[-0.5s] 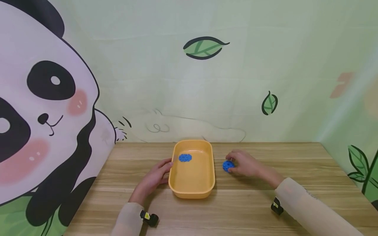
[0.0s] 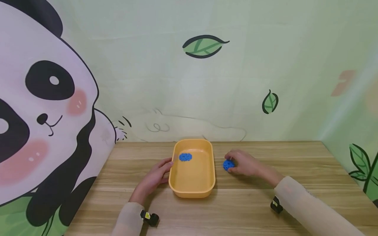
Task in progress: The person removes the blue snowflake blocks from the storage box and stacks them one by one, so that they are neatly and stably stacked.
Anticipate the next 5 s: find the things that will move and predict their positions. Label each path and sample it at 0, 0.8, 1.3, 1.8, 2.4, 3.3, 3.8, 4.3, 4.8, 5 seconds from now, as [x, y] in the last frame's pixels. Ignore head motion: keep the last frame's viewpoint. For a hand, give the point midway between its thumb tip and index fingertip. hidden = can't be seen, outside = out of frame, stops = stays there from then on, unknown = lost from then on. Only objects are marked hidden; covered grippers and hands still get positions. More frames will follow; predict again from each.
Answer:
blue snowflake block: [183, 157] [183, 157] [183, 157] [183, 157] [184, 157] [222, 151] [229, 160] [229, 163] stops
right hand: [221, 161] [192, 147] [181, 151] [181, 155] [182, 153] [216, 149] [223, 157] [223, 160] stops

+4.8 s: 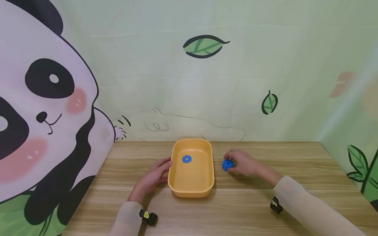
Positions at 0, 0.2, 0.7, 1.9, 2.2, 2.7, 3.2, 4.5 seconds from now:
blue snowflake block: [187, 159] [187, 159] [187, 159] [187, 159] [187, 159] [187, 159] [187, 158] [200, 155]
right hand: [221, 161] [220, 162] [220, 162] [200, 147] [186, 149] [184, 154] [184, 155] [195, 153]

